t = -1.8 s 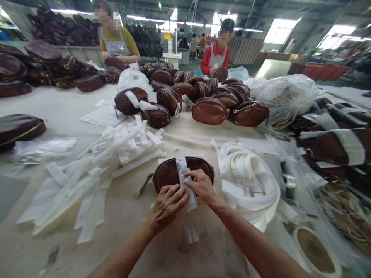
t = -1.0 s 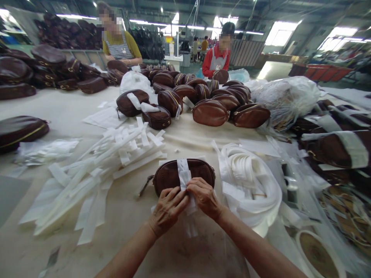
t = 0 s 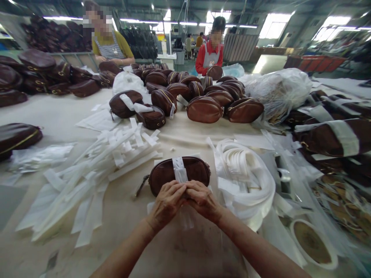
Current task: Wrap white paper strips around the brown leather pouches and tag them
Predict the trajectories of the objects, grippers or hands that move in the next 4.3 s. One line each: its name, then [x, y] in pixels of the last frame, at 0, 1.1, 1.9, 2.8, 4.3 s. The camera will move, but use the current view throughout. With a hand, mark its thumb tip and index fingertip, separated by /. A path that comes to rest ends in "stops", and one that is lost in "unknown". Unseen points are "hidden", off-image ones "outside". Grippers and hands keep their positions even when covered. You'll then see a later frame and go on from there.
white paper wrapping strip: [181, 173] [182, 179] [181, 179] [184, 182] [180, 172]
left hand: [184, 197]/[187, 187] [186, 194]/[188, 195] [186, 195]/[188, 193] stops
right hand: [183, 200]/[180, 194] [200, 220]/[190, 213] [191, 215]/[186, 214] [193, 226]/[192, 239] [182, 181]/[183, 188]

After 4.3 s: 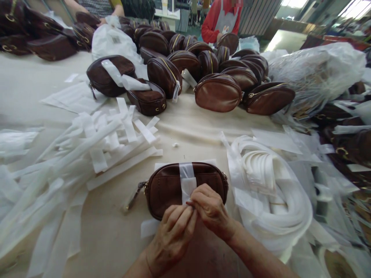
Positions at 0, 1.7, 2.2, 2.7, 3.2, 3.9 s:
right hand: [191, 199]/[193, 210] [361, 229]/[344, 229] outside/[354, 275] unknown

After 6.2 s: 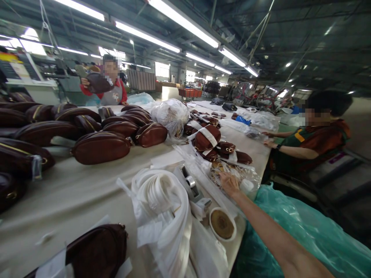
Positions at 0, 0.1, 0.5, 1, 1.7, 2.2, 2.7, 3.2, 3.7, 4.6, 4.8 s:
brown leather oval pouch: [78, 256] [78, 256] [78, 256] [78, 256] [78, 256] [78, 256] [78, 256] outside outside outside outside
hang tag with string loop: hidden hidden [226, 158] [148, 215] outside outside outside hidden outside hidden hidden
right hand: [216, 176]/[217, 173] [217, 174]/[218, 171] [233, 156]/[230, 160] [162, 203]/[163, 210] outside outside unknown

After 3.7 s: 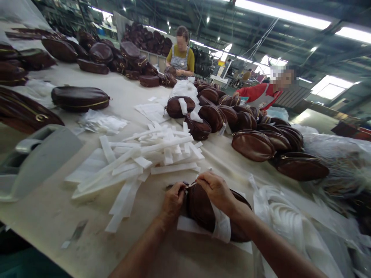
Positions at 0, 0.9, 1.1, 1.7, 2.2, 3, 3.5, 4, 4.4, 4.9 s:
hang tag with string loop: [197, 183] hidden hidden [184, 185] [178, 182] hidden hidden hidden [201, 195] [182, 189]
left hand: [183, 190]/[187, 188] [183, 196]/[186, 188] [183, 196]/[185, 187] [179, 190]/[179, 193] [173, 182]/[173, 183] [181, 184]/[183, 187] [183, 186]/[182, 186] [182, 185]/[181, 186] [176, 181]/[175, 184] [171, 179]/[171, 181]
right hand: [198, 180]/[196, 185] [188, 181]/[188, 186] [188, 182]/[188, 186] [187, 182]/[184, 184] [183, 186]/[181, 189] [184, 185]/[183, 187] [183, 187]/[184, 186] [184, 184]/[182, 184] [186, 182]/[187, 183] [191, 194]/[181, 179]

